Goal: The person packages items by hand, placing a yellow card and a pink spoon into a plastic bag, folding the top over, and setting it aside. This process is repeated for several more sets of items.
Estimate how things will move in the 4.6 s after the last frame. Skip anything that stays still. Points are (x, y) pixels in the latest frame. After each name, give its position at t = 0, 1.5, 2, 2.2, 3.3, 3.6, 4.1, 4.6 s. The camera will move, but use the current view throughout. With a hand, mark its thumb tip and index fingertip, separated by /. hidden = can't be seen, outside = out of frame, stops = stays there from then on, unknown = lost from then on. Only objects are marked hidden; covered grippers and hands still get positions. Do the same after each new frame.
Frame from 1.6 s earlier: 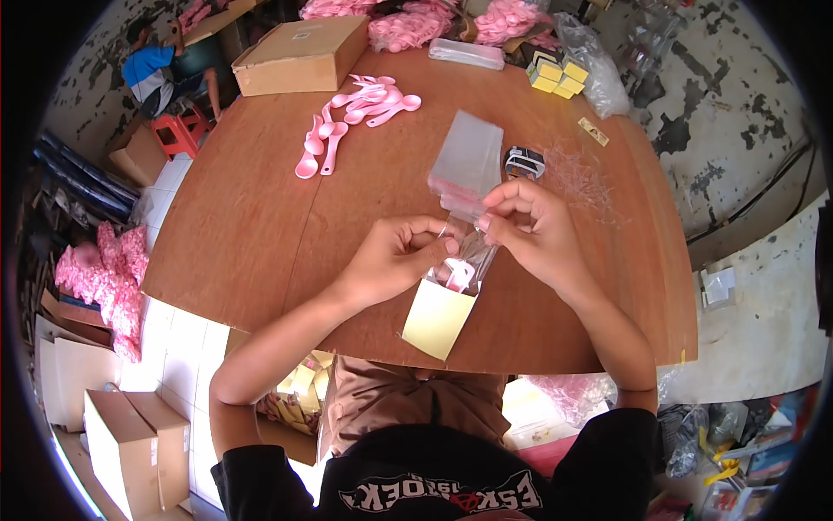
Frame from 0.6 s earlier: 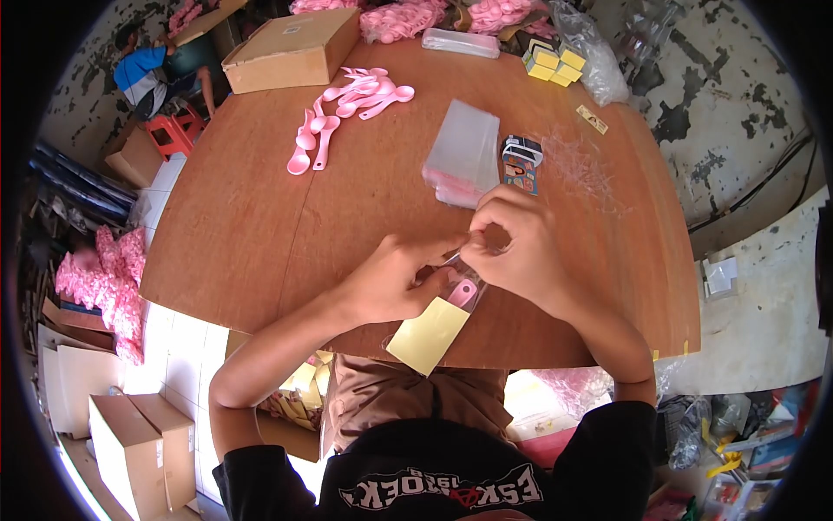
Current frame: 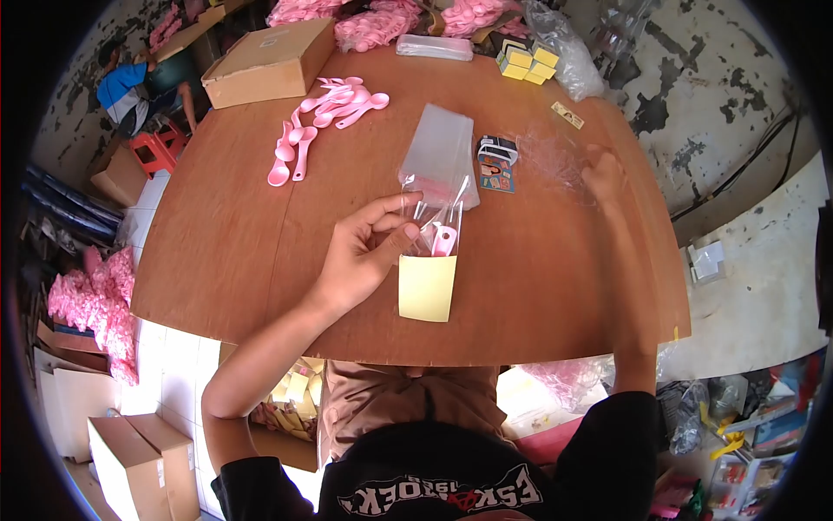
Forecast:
pile of pink spoons: (331, 107) (331, 107) (331, 107) (331, 107) (331, 107) (331, 107) (343, 105) (346, 148)
left hand: (414, 226)/(417, 194) (401, 224)/(411, 215) (395, 234)/(409, 224) (405, 236)/(413, 225) (277, 293)/(280, 275) (331, 77)/(327, 69) (362, 83)/(359, 82) (371, 130)/(372, 122)
right hand: (584, 140)/(581, 132) (460, 234)/(447, 229) (460, 249)/(444, 242) (447, 254)/(441, 241) (415, 284)/(408, 275) (473, 308)/(466, 301) (484, 310)/(471, 292) (475, 304)/(471, 297)

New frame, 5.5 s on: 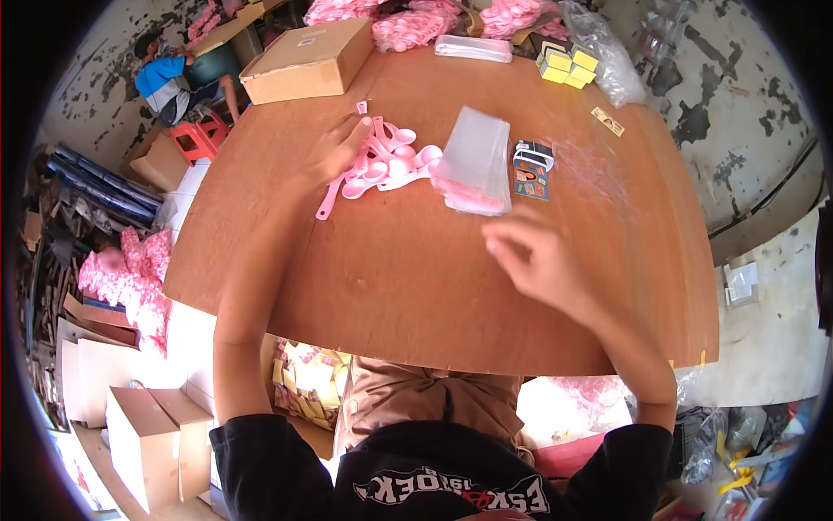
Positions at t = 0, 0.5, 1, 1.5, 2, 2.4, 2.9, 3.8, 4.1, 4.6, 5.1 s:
clear plastic bag: hidden (474, 160) (480, 162) (477, 164) (471, 175) (446, 174) (463, 205) (462, 218) (466, 235) (474, 237) (478, 249)
yellow card with printed front: (531, 182) hidden hidden hidden (526, 182) (495, 348) (536, 158) (509, 178) (480, 221) (470, 235) (475, 252)
left hand: (365, 115)/(366, 116) (404, 156)/(406, 137) (465, 205)/(462, 175) (457, 215)/(460, 185) (443, 178)/(446, 171) (431, 164)/(440, 160) (452, 199)/(459, 194) (460, 215)/(468, 207) (468, 233)/(475, 226) (485, 223)/(491, 209) (518, 217)/(526, 209)
right hand: (494, 241)/(493, 229) (475, 181)/(480, 174) (501, 182)/(506, 172) (499, 159)/(503, 159) (531, 203)/(535, 179) (505, 386)/(499, 363) (574, 157)/(586, 153) (550, 183)/(547, 179) (517, 215)/(516, 212) (510, 232)/(505, 220) (510, 249)/(504, 227)

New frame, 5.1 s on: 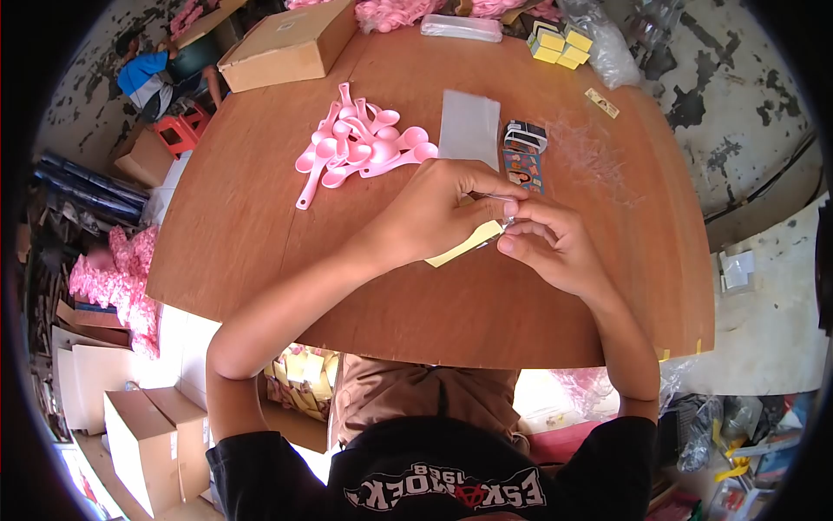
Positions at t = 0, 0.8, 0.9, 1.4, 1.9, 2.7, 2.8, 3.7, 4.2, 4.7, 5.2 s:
clear plastic bag: (469, 237) (470, 228) (471, 227) (473, 232) (473, 233) (462, 243) (460, 245) (436, 276) (438, 264) (427, 242) (424, 251)
yellow card with printed front: (465, 241) (466, 231) (465, 229) (463, 237) (459, 239) (441, 254) (438, 257) (394, 303) (397, 292) (398, 274) (400, 279)
pink spoon: hidden hidden hidden hidden hidden hidden hidden (374, 141) (378, 113) (507, 160) (494, 175)
left hand: (512, 202)/(521, 192) (466, 245)/(482, 203) (463, 246)/(476, 208) (454, 247)/(470, 214) (452, 248)/(468, 215) (448, 256)/(468, 223) (451, 265)/(471, 223) (434, 308)/(459, 263) (438, 298)/(458, 245) (440, 264)/(449, 211) (441, 269)/(446, 208)
right hand: (504, 236)/(496, 213) (519, 220)/(508, 199) (522, 215)/(512, 192) (516, 221)/(513, 213) (505, 237)/(496, 220) (492, 249)/(479, 237) (488, 252)/(474, 240) (356, 115)/(359, 105) (367, 87)/(370, 80) (531, 137)/(545, 111) (512, 156)/(537, 126)

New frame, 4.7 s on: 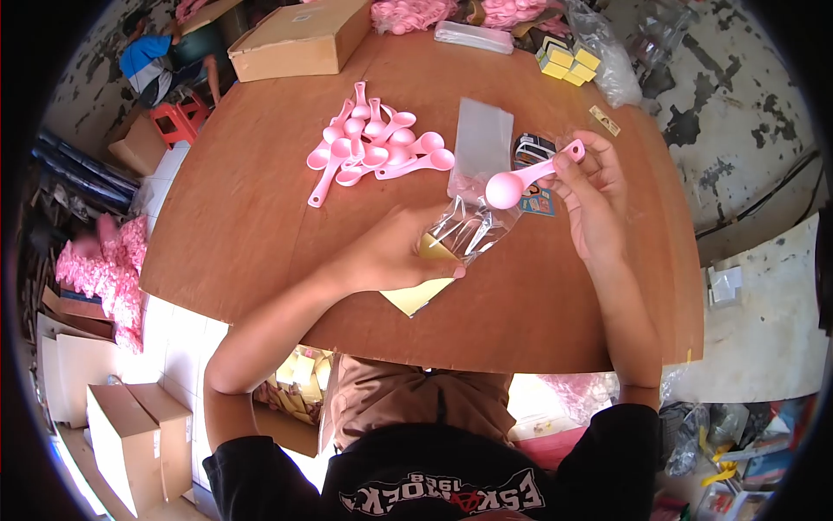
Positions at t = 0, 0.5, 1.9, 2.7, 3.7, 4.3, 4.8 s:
clear plastic bag: (452, 247) (447, 256) (546, 159) (451, 313) (455, 262) (455, 257) (462, 261)
yellow card with printed front: (420, 277) (422, 282) (518, 170) (440, 332) (444, 294) (444, 289) (455, 282)
pink spoon: (534, 173) (524, 187) (543, 169) (467, 299) (466, 255) (467, 251) (476, 245)
left hand: (464, 270)/(474, 218) (465, 274)/(470, 215) (465, 235)/(452, 165) (469, 255)/(478, 236) (449, 221)/(448, 190) (453, 219)/(449, 185) (446, 210)/(451, 207)
right hand: (559, 153)/(571, 130) (543, 170)/(566, 144) (576, 134)/(586, 103) (485, 242)/(488, 233) (616, 158)/(607, 148) (483, 225)/(476, 220) (498, 220)/(488, 211)

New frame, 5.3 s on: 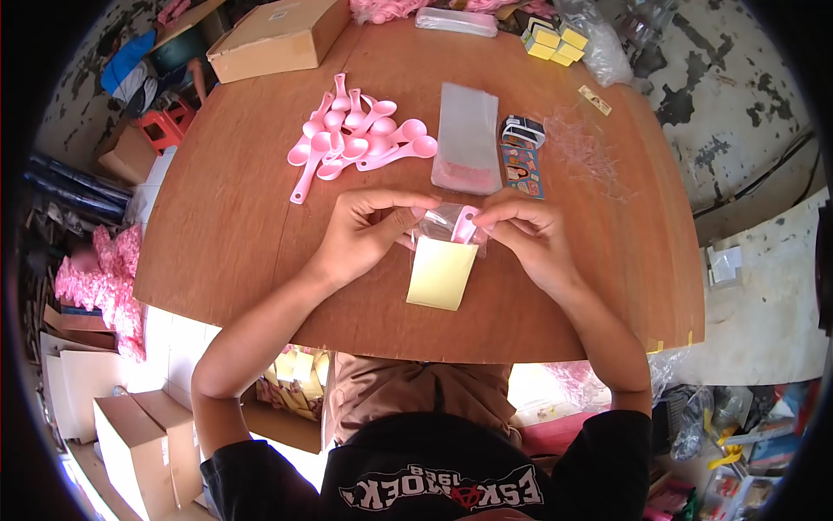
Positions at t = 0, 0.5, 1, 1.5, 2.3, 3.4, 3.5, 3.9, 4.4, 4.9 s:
clear plastic bag: (444, 255) (439, 261) (436, 263) (427, 300) hidden hidden hidden hidden hidden hidden
yellow card with printed front: (441, 272) (435, 278) (432, 277) (419, 317) hidden hidden hidden hidden hidden hidden
pink spoon: (461, 236) (455, 242) (455, 242) (453, 278) hidden hidden hidden hidden hidden hidden
clear plastic bag: hidden hidden hidden (470, 140) (466, 138) (476, 181) (471, 175) (442, 173) (463, 221) (453, 240)
yellow card with printed front: (523, 176) (523, 176) (523, 176) (523, 176) hidden (526, 177) (522, 178) (484, 351) (510, 181) (465, 235)
left hand: (419, 207)/(436, 199) (407, 207)/(428, 205) (423, 212)/(426, 199) (419, 285)/(429, 242) (387, 436)/(404, 414) (450, 189)/(451, 179) (441, 183)/(445, 174) (429, 172)/(430, 144) (448, 218)/(456, 178) (464, 226)/(475, 188)
right hand: (486, 220)/(474, 215) (490, 225)/(472, 225) (465, 251)/(467, 229) (481, 251)/(480, 228) (472, 159)/(477, 154) (513, 188)/(510, 170) (525, 217)/(534, 181) (506, 379)/(499, 357) (554, 183)/(560, 171) (515, 226)/(512, 207)

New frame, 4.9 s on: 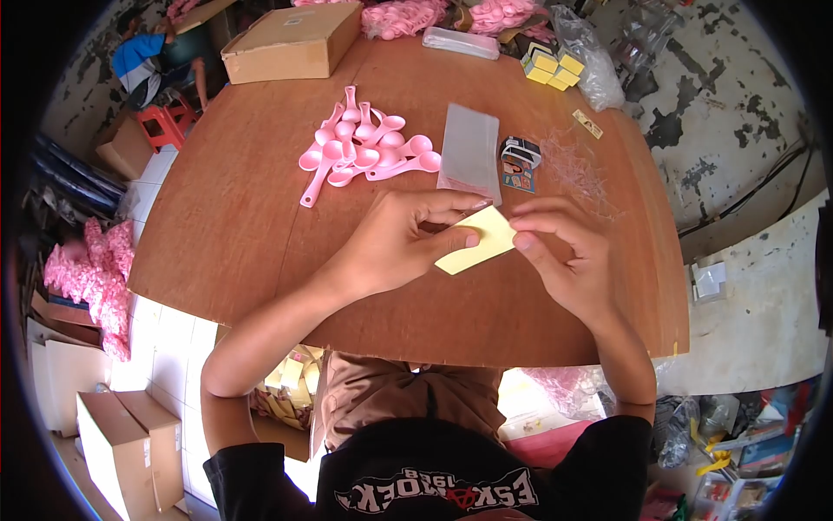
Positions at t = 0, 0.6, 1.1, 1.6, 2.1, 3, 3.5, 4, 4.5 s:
clear plastic bag: (469, 242) (483, 252) (431, 267) (418, 249) (433, 240) (436, 255) (435, 265) (443, 262) (434, 259)
yellow card with printed front: (475, 240) (467, 255) (405, 300) (401, 292) (406, 275) (414, 284) (409, 301) (420, 297) (412, 295)
pink spoon: hidden hidden (401, 165) (392, 193) (453, 240) (480, 193) (463, 221) (469, 222) (456, 230)
left hand: (474, 232)/(484, 199) (496, 231)/(505, 204) (447, 289)/(471, 233) (439, 280)/(469, 208) (447, 258)/(453, 183) (455, 263)/(464, 191) (464, 266)/(470, 184) (452, 214)/(465, 184) (445, 211)/(454, 167)
right hand: (519, 233)/(517, 217) (483, 260)/(477, 250) (425, 147)/(420, 139) (441, 216)/(431, 209) (468, 256)/(465, 239) (486, 183)/(508, 143) (488, 188)/(486, 178) (498, 187)/(500, 176) (481, 195)/(481, 190)

